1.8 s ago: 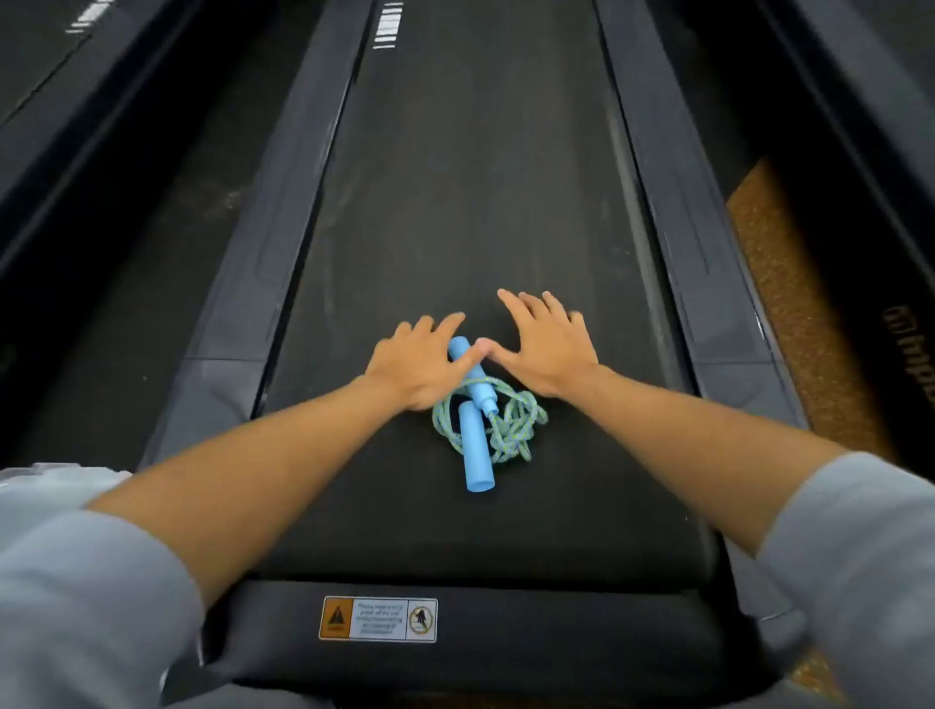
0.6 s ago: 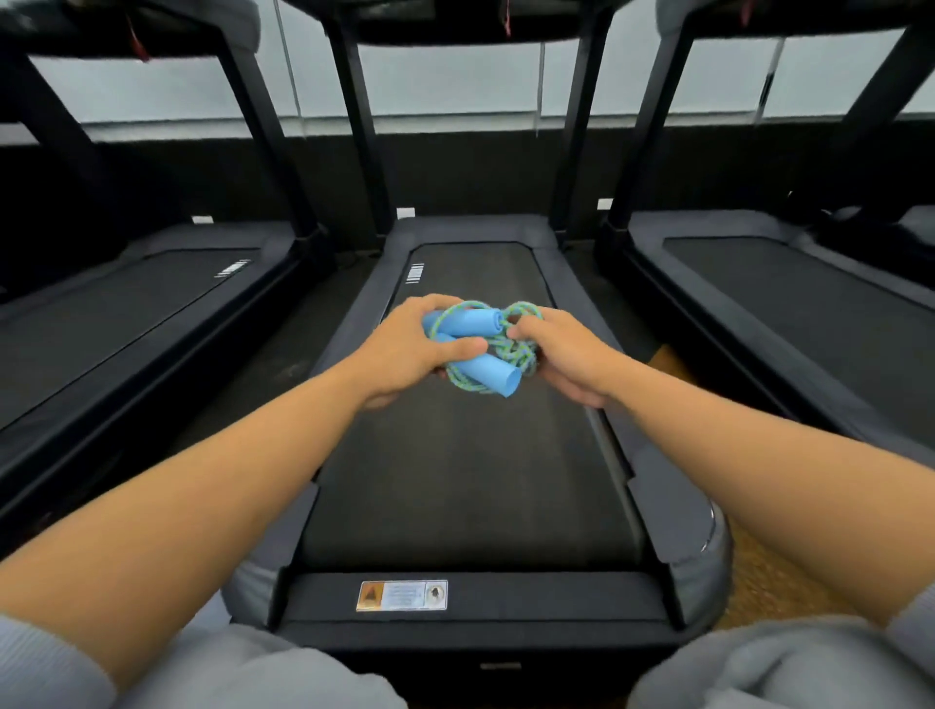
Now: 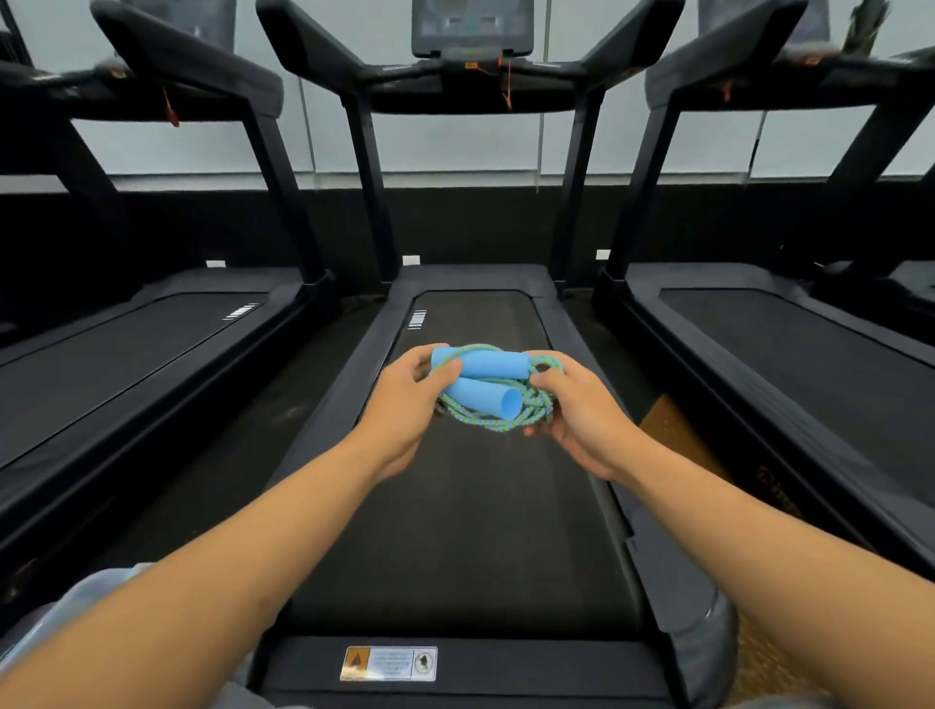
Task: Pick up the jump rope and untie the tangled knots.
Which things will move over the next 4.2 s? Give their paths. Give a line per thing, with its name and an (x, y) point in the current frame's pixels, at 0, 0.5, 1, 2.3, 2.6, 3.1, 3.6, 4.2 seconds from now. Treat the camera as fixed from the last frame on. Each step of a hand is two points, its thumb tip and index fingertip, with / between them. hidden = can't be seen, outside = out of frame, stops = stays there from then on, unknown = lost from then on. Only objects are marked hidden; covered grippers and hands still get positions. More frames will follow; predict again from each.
green jump rope with blue handles: (491, 386) (490, 395) (497, 386) (480, 389) (509, 392) (498, 386) (485, 384) (495, 439)
left hand: (460, 365)/(456, 355) (448, 345)/(460, 364) (450, 358)/(461, 363) (441, 327)/(459, 348) (483, 367)/(494, 383) (461, 363)/(462, 386) (455, 340)/(454, 359) (491, 415)/(488, 412)
right hand: (531, 381)/(512, 365) (523, 370)/(512, 343) (544, 352)/(520, 356) (497, 418)/(460, 406) (517, 389)/(497, 367) (533, 380)/(499, 358) (530, 434)/(500, 415) (509, 407)/(496, 405)

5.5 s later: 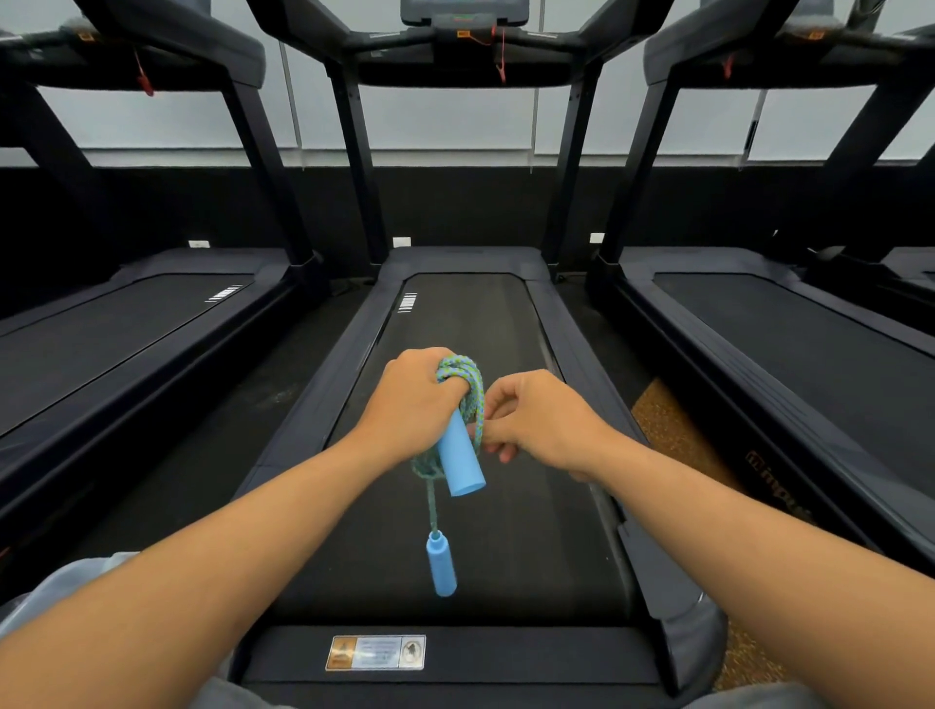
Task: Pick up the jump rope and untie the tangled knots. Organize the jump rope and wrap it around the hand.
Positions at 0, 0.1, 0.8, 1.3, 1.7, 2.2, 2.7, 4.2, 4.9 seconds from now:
green jump rope with blue handles: (456, 427) (458, 430) (477, 409) (484, 414) (498, 459) (487, 394) (475, 387) (477, 392) (461, 368)
left hand: (456, 381)/(449, 395) (457, 384)/(449, 397) (447, 419)/(432, 431) (441, 392)/(432, 393) (482, 454)/(481, 423) (451, 376)/(443, 379) (441, 357)/(428, 360) (485, 378)/(499, 390) (439, 357)/(431, 370)
right hand: (472, 436)/(485, 429) (480, 450)/(486, 427) (576, 294)/(566, 258) (543, 390)/(554, 412) (547, 319)/(557, 337) (639, 293)/(651, 318) (501, 402)/(504, 397) (472, 422)/(488, 423) (545, 364)/(529, 371)

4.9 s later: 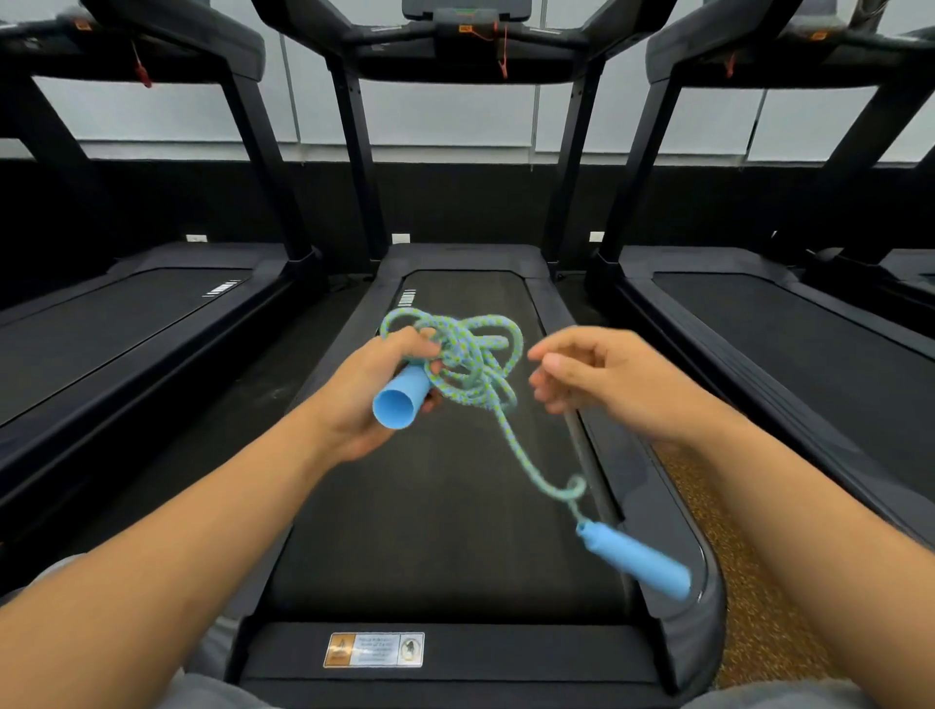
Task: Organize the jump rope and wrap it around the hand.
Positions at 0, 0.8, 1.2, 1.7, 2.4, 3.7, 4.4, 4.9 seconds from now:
green jump rope with blue handles: (465, 364) (481, 373) (478, 360) (490, 387) (513, 428) (451, 362) (469, 361) (498, 409)
left hand: (442, 353)/(435, 366) (465, 391)/(447, 398) (454, 385)/(430, 387) (468, 375)/(457, 386) (532, 385)/(481, 433) (421, 312)/(452, 334) (430, 318)/(467, 339) (502, 366)/(505, 386)
right hand: (549, 361)/(533, 368) (537, 339)/(523, 328) (575, 304)/(566, 273) (550, 408)/(546, 383) (525, 359)/(529, 303) (494, 499)/(472, 439) (537, 379)/(518, 356) (519, 397)/(502, 374)

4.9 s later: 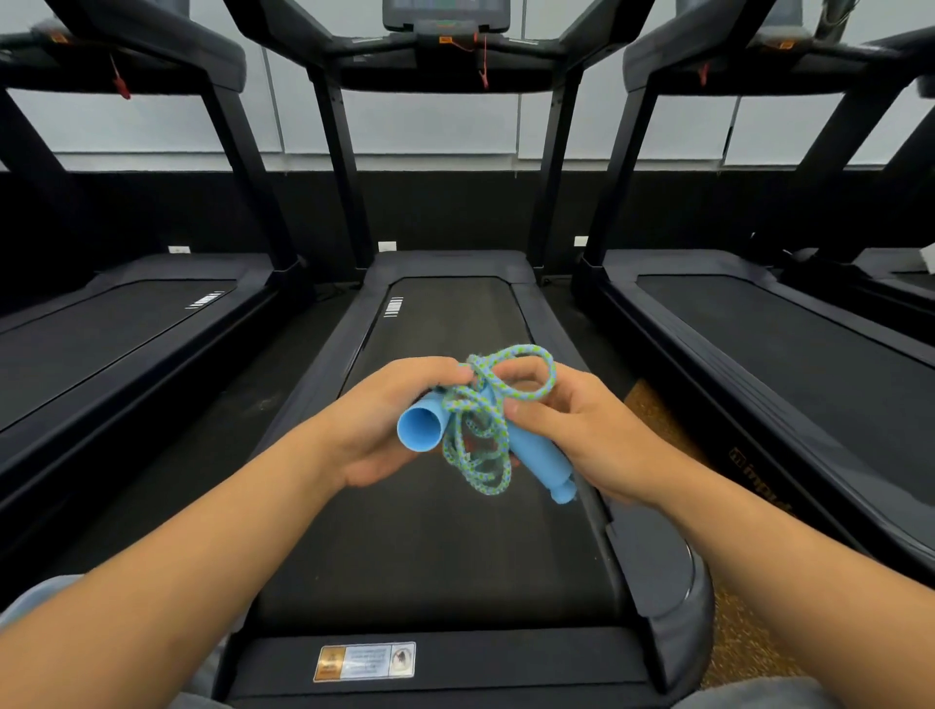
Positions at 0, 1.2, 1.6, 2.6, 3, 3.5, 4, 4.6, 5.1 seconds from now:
green jump rope with blue handles: (479, 415) (492, 410) (464, 401) (422, 393) (441, 363) (447, 379) (443, 445) (472, 418) (472, 404)
left hand: (482, 372)/(486, 392) (500, 420)/(475, 417) (455, 428)/(453, 413) (408, 348)/(414, 329) (403, 360)/(409, 338) (453, 370)/(440, 360) (442, 337)/(445, 342) (429, 390)/(440, 393) (474, 353)/(477, 391)
right hand: (500, 403)/(483, 380) (492, 371)/(496, 346) (622, 273)/(605, 267) (467, 394)/(449, 420) (561, 288)/(553, 315) (550, 298)/(543, 310) (468, 447)/(468, 462) (527, 348)/(508, 359) (510, 331)/(491, 346)

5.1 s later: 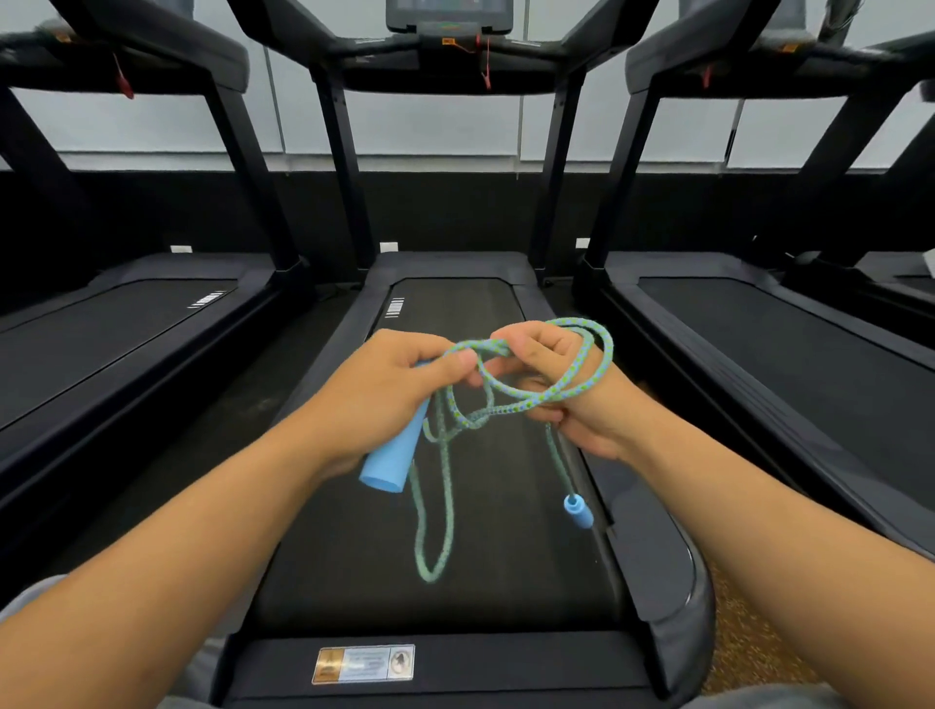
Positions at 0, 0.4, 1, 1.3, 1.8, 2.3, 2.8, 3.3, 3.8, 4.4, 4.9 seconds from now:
green jump rope with blue handles: (473, 406) (442, 395) (441, 429) (447, 430) (427, 443) (472, 380) (500, 406) (487, 425) (456, 420) (437, 404) (442, 434)
left hand: (476, 354)/(478, 393) (417, 306)/(404, 344) (453, 336)/(437, 368) (442, 331)/(428, 367) (415, 338)/(394, 371) (415, 396)/(384, 415) (474, 441)/(460, 460) (498, 350)/(502, 379) (438, 370)/(417, 392) (405, 300)/(380, 323) (417, 278)/(389, 310)
right hand: (512, 333)/(493, 348) (512, 387)/(488, 377) (454, 425)/(486, 430) (472, 409)/(474, 442) (445, 482)/(477, 450) (644, 230)/(642, 198) (599, 159)/(603, 127) (474, 309)/(464, 302) (575, 336)/(568, 324) (570, 361)/(583, 388) (447, 385)/(438, 335)

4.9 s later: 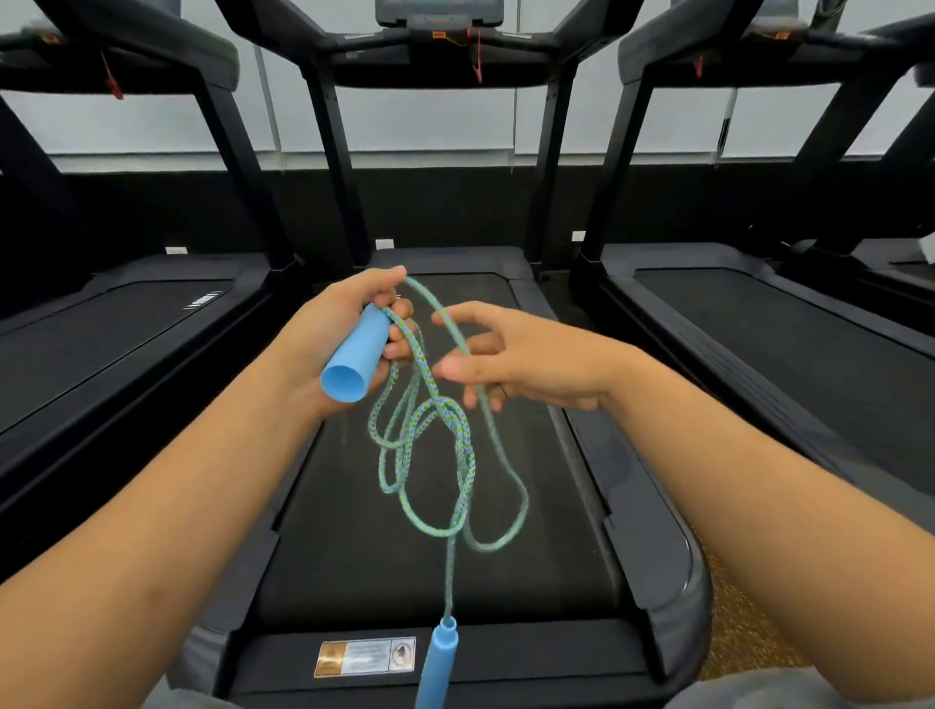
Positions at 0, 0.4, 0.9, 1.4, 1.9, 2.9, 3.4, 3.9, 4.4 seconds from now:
green jump rope with blue handles: (435, 427) (406, 399) (409, 397) (462, 453) (475, 433) (450, 450) (429, 415) (446, 418) (445, 415)
left hand: (407, 272)/(380, 304) (364, 254)/(341, 287) (388, 313)/(375, 333) (470, 445)/(427, 436) (482, 412)/(481, 418) (437, 422)/(420, 427) (403, 404)/(387, 409) (413, 334)/(418, 379) (425, 319)/(390, 361)
right hand: (440, 378)/(430, 329) (429, 471)/(474, 481) (450, 401)/(451, 418) (459, 384)/(471, 371) (465, 370)/(495, 359) (468, 369)/(468, 389) (489, 374)/(488, 392) (538, 313)/(531, 345) (508, 350)/(507, 371)

